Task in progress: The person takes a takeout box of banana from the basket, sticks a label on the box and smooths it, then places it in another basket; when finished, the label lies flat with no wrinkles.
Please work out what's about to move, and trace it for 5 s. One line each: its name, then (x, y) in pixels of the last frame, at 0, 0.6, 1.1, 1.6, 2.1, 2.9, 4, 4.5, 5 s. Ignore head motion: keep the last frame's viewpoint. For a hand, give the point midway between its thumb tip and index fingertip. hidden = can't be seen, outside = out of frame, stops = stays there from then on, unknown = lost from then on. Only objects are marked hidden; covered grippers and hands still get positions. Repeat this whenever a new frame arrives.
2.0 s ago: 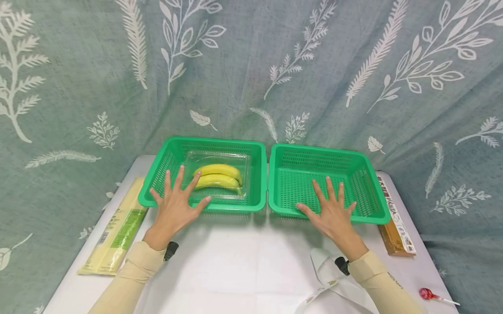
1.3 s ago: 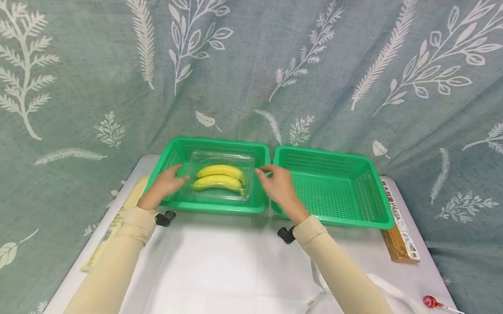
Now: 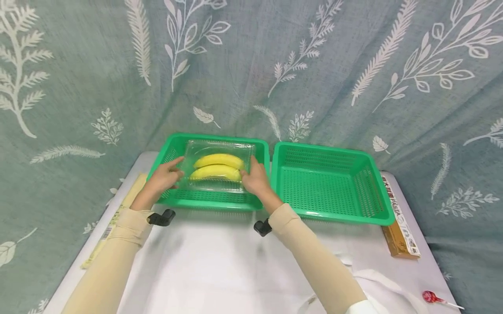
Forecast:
clear plastic box of bananas: (217, 167) (231, 190) (250, 245) (256, 248) stops
left hand: (176, 163) (174, 181) (199, 235) (211, 238) stops
right hand: (238, 162) (265, 188) (282, 248) (284, 249) (286, 245) (305, 269) unknown

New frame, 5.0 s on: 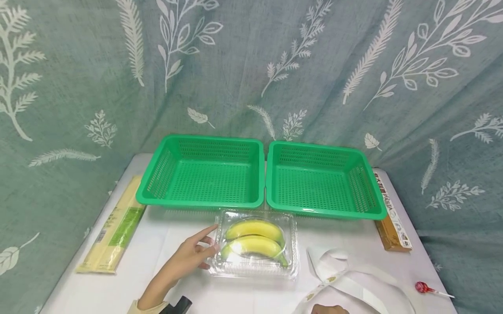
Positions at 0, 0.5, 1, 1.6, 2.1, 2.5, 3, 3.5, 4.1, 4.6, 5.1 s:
white banana label sticker: hidden hidden (309, 306) (312, 298) (319, 300) (320, 285) (297, 252) (270, 242) (269, 237) (262, 235) (259, 236)
white label backing strip: hidden (338, 273) (338, 271) (337, 267) (338, 268) (340, 265) (350, 270) stops
left hand: (209, 236) (210, 235) (210, 235) (210, 234) (210, 234) (209, 234) (238, 225) (262, 227) (256, 233) (248, 230) (243, 229)

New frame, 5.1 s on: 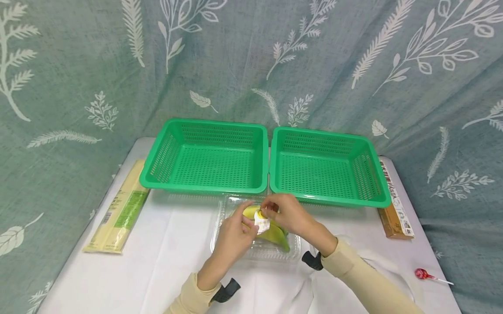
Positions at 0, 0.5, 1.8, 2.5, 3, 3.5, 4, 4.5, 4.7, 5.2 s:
left hand: (245, 214) (245, 214) (246, 215) (248, 227) (249, 223) (247, 222) (248, 223) (248, 222) (245, 219) (211, 218)
right hand: (252, 211) (251, 214) (250, 217) (252, 214) (252, 216) (250, 241) (256, 251) (256, 251) (259, 248) (285, 226)

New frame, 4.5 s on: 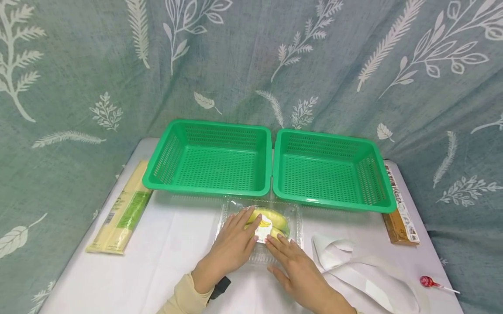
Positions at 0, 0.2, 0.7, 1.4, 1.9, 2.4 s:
clear plastic box of bananas: (259, 230) (259, 230) (260, 232) (264, 241) (300, 193) (318, 163)
white banana label sticker: (263, 229) (263, 228) (265, 229) (270, 242) (304, 196) (324, 158)
left hand: (250, 225) (248, 222) (213, 221) (218, 238) (248, 189) (277, 153)
right hand: (258, 254) (261, 252) (288, 230) (294, 245) (336, 203) (347, 164)

